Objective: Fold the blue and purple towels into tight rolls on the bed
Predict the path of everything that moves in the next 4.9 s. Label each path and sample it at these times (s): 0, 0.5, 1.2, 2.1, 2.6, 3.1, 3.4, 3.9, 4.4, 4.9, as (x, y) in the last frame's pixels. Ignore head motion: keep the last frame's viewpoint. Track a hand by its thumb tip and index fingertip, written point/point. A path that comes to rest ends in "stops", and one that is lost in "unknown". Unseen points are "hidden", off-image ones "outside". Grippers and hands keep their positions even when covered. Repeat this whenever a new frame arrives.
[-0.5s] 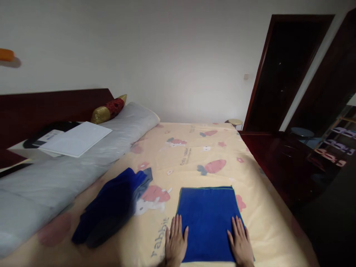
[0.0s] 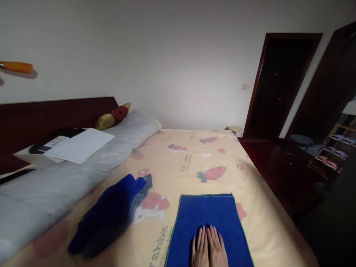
blue towel with green trim: (209, 228) (208, 230) (207, 227) (206, 219) (206, 220) (207, 224) (207, 228) (209, 232) (210, 231) (210, 228)
left hand: (203, 248)/(206, 231) (187, 250)/(181, 235) (188, 234)/(185, 220) (189, 204)/(186, 194) (184, 205)/(181, 196) (205, 241)/(208, 228) (190, 244)/(187, 229) outside/(185, 260) outside/(183, 259) (168, 262)/(172, 262)
right hand: (210, 246)/(208, 231) (228, 250)/(233, 234) (225, 233)/(230, 219) (221, 202)/(224, 193) (224, 202)/(231, 195) (209, 241)/(205, 227) (224, 243)/(223, 227) outside/(233, 260) outside/(242, 266) (254, 260)/(252, 264)

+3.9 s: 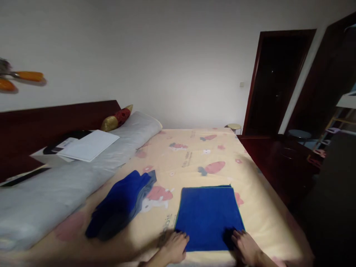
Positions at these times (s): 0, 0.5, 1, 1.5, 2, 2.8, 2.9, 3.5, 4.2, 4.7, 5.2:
left hand: (184, 252)/(188, 240) (178, 253)/(186, 240) (173, 241)/(177, 242) (175, 237)/(178, 237) (174, 238)/(177, 238) (184, 244)/(188, 236) (184, 244)/(189, 236) (174, 247)/(185, 231) (170, 241)/(177, 238) (171, 248)/(175, 246) (170, 244)/(174, 239)
right hand: (237, 251)/(230, 239) (246, 250)/(239, 244) (249, 238)/(248, 242) (251, 237)/(244, 232) (200, 263)/(193, 239) (213, 258)/(204, 239) (226, 258)/(216, 239) (246, 245)/(238, 237) (245, 238)/(243, 241) (250, 240)/(248, 242) (254, 240)/(243, 227)

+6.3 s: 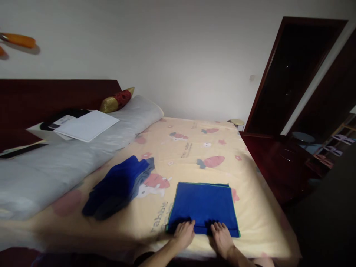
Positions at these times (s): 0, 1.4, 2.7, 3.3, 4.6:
left hand: (191, 232)/(194, 222) (202, 235)/(206, 228) (192, 230)/(195, 221) (179, 239)/(189, 226) (195, 215)/(200, 214)
right hand: (214, 235)/(210, 230) (206, 240)/(200, 229) (225, 238)/(217, 227) (228, 239)/(220, 228) (208, 222)/(202, 216)

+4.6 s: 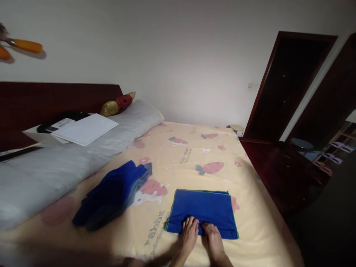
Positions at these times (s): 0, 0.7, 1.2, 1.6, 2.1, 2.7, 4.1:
left hand: (194, 225)/(198, 224) (188, 224)/(192, 217) (198, 226)/(202, 218) (170, 221)/(170, 212) (178, 238)/(189, 228) (178, 220)/(183, 217) (183, 213)/(181, 206)
right hand: (207, 233)/(201, 226) (221, 227)/(217, 219) (200, 228)/(197, 219) (228, 221)/(226, 214) (215, 239)/(208, 229) (222, 226)/(219, 222) (227, 215)/(227, 209)

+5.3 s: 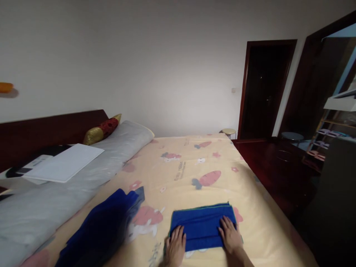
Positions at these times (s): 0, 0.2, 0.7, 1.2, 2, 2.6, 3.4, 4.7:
left hand: (184, 237)/(185, 227) (173, 239)/(174, 228) (187, 236)/(188, 226) (186, 253)/(191, 241) (196, 230)/(201, 224) (191, 229)/(193, 220) (180, 245)/(186, 230) (188, 234)/(190, 222)
right hand: (219, 229)/(219, 220) (230, 226)/(231, 217) (219, 228)/(220, 218) (220, 244)/(216, 239) (208, 233)/(203, 226) (208, 227)/(208, 220) (228, 240)/(222, 228) (215, 234)/(214, 218)

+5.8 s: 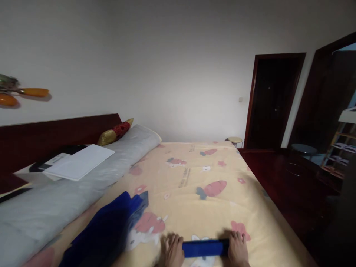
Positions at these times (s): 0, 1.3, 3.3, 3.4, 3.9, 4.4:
blue towel with green trim: (206, 248) (203, 245) outside (235, 262) (249, 233) (268, 182)
left hand: (180, 251)/(183, 240) (169, 258)/(175, 238) outside outside outside outside
right hand: (232, 246)/(228, 238) (233, 249)/(231, 234) (232, 238)/(233, 235) (236, 233)/(237, 232) (253, 193)/(253, 189) (280, 189)/(278, 181)

